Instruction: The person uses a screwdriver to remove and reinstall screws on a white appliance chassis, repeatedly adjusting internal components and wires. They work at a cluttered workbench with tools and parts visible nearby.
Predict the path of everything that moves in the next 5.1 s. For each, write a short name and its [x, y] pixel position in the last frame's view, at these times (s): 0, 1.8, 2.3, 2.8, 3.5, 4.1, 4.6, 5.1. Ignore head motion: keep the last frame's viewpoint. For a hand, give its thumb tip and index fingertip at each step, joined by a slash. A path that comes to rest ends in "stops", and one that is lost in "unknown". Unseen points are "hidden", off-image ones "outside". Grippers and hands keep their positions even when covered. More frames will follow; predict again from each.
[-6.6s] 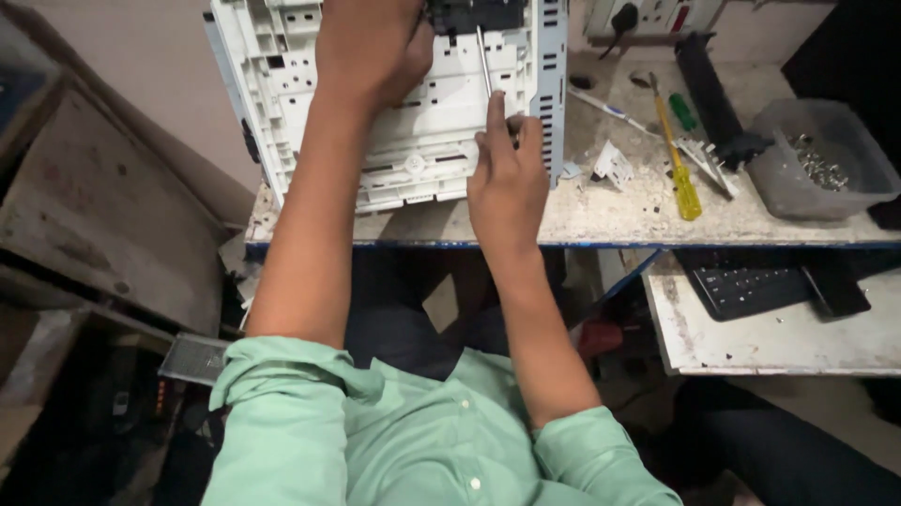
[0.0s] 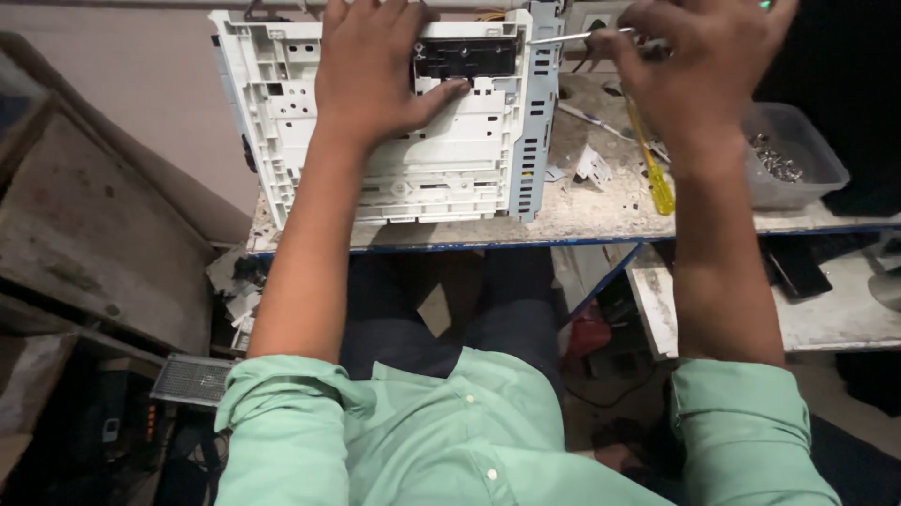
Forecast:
white printer chassis: [394, 115] [362, 138] [364, 134] [398, 135] [395, 132] [370, 146] [343, 153] [345, 149]
long green-handled screwdriver: [683, 21] [629, 186] [625, 215] stops
black plastic cover plate: [466, 58] [442, 83] [452, 80] [477, 82] [474, 77] [460, 82] [438, 84] [437, 73]
left hand: [454, 85]/[424, 17] [412, 74]/[401, 45] [420, 71]/[410, 51] [424, 74]/[428, 57] unknown
right hand: [625, 50]/[639, 40] [631, 193]/[632, 177] [502, 99]/[514, 75] [522, 76]/[534, 75] [522, 69]/[533, 66] [505, 99]/[512, 68] [481, 104]/[492, 69] [472, 90]/[489, 60]

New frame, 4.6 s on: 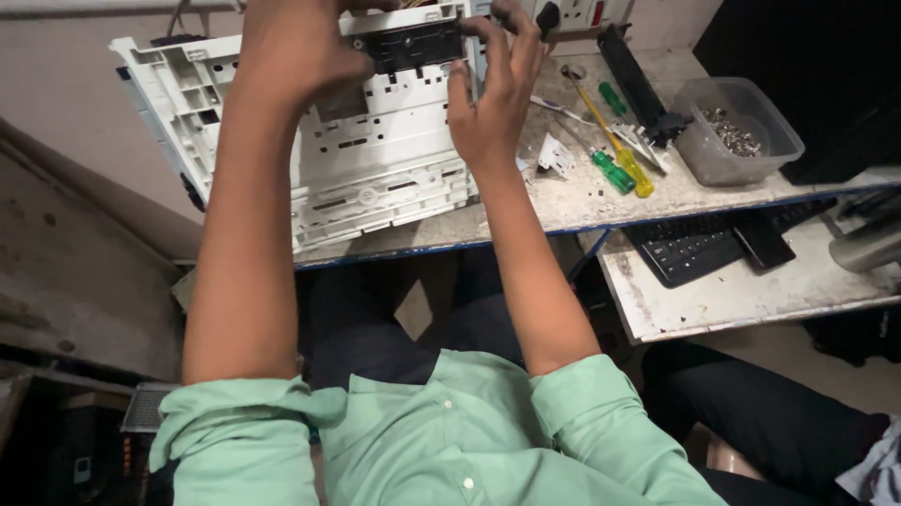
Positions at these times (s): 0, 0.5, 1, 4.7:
white printer chassis: [324, 126] [325, 123] [326, 118] [377, 103]
left hand: [353, 65]/[366, 5] [365, 57]/outside [372, 47]/[364, 19] [432, 16]/[415, 16]
right hand: [460, 66]/[469, 28] [451, 52]/[465, 19] [453, 47]/[468, 21] [531, 8]/[520, 4]

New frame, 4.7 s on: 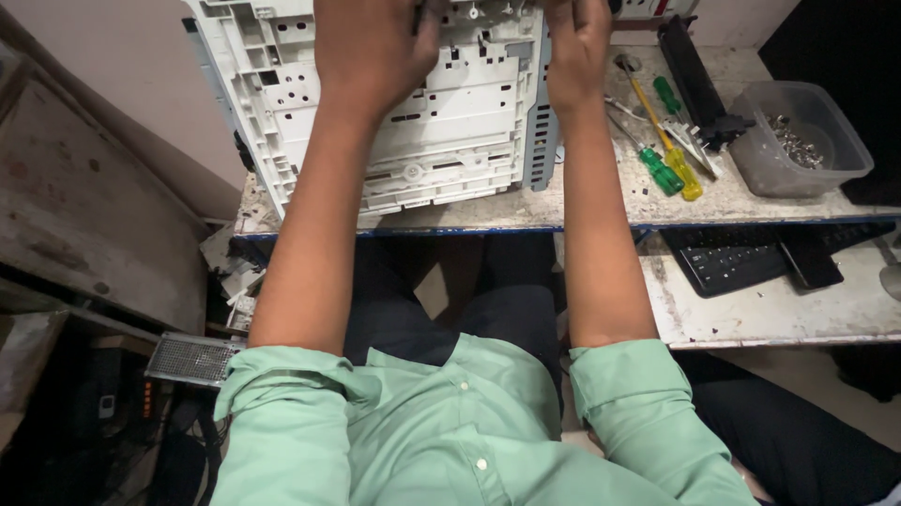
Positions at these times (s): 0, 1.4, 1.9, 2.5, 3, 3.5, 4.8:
white printer chassis: [387, 87] [372, 91] [354, 78] [357, 72] [347, 69] [350, 63] [343, 62]
black plastic cover plate: hidden [482, 80] [478, 104] [493, 103] [517, 92] [473, 80] [445, 62]
left hand: [448, 1]/outside [390, 24]/[391, 10] [416, 75]/[385, 8] [458, 139]/[436, 124] [494, 141]/[493, 140] [438, 108]/[422, 96] [393, 71]/outside
right hand: outside [531, 63]/[531, 32] [508, 102]/[516, 58] [515, 101]/[538, 69] [513, 104]/[543, 54] [505, 96]/[525, 61] [481, 64]/[531, 20]

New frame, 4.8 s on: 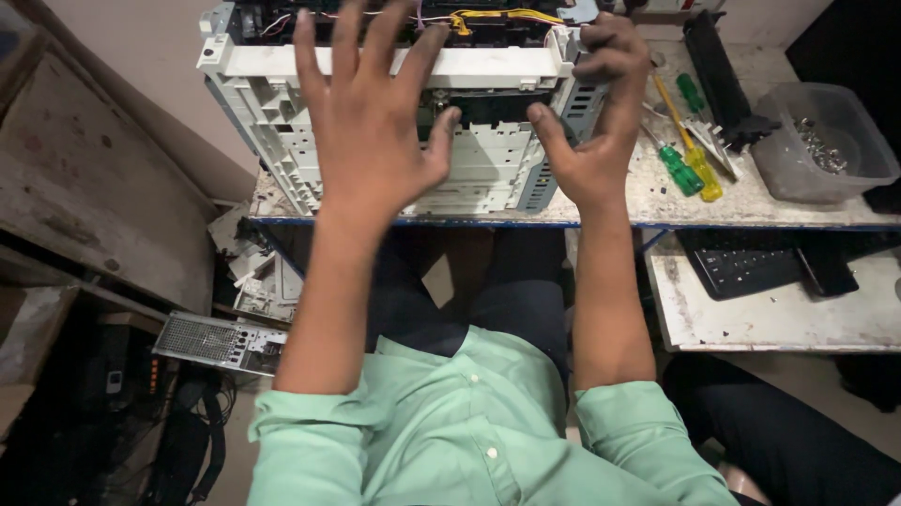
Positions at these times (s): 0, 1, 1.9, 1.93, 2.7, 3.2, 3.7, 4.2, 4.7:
white printer chassis: [398, 101] [396, 94] [396, 91] [397, 92] [395, 90] [389, 93] [391, 93] [382, 94] [379, 95]
black plastic cover plate: [496, 107] [487, 102] [487, 100] [488, 101] [486, 102] [482, 102] [488, 102] [479, 104] [474, 104]
left hand: [446, 113]/[431, 31] [433, 107]/[432, 37] [441, 105]/[435, 40] [442, 105]/[436, 40] [432, 106]/[438, 37] [444, 110]/[436, 38] [438, 95]/[435, 38] [429, 97]/[436, 46] [407, 99]/[430, 44]
right hand: [527, 107]/[579, 72] [498, 119]/[547, 92] [503, 109]/[535, 97] [502, 109]/[534, 95] [480, 111]/[577, 45] [478, 109]/[568, 47] [527, 103]/[578, 65] [493, 103]/[568, 60] [483, 126]/[522, 89]

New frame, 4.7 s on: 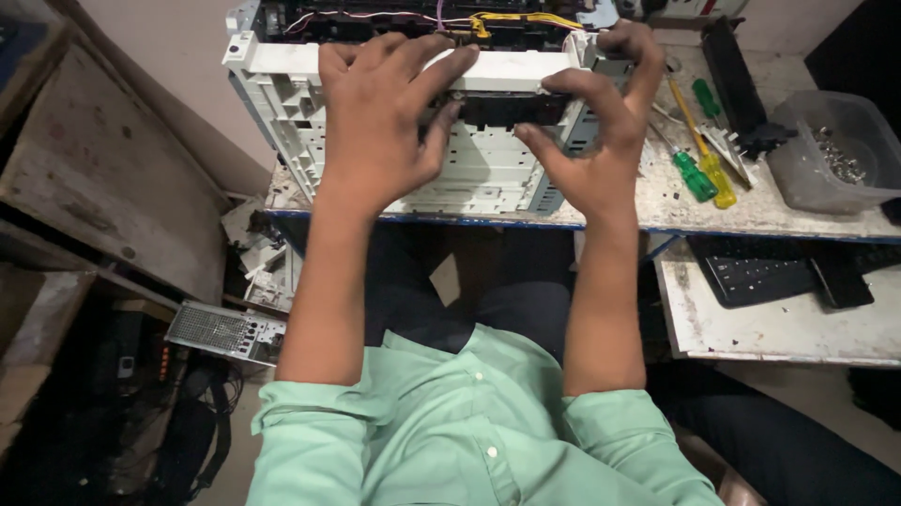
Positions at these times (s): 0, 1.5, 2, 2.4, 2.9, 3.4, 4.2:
left hand: [442, 103]/[469, 50] [462, 113]/[455, 113] [456, 117]/[450, 34] [463, 111]/[460, 41] [464, 108]/[463, 41] [473, 115]/[459, 41] [463, 125]/[445, 36]
right hand: [514, 131]/[555, 95] [519, 113]/[589, 86] [510, 107]/[605, 58] [517, 121]/[563, 50] [525, 138]/[555, 54] [519, 120]/[575, 42] [509, 119]/[570, 66]

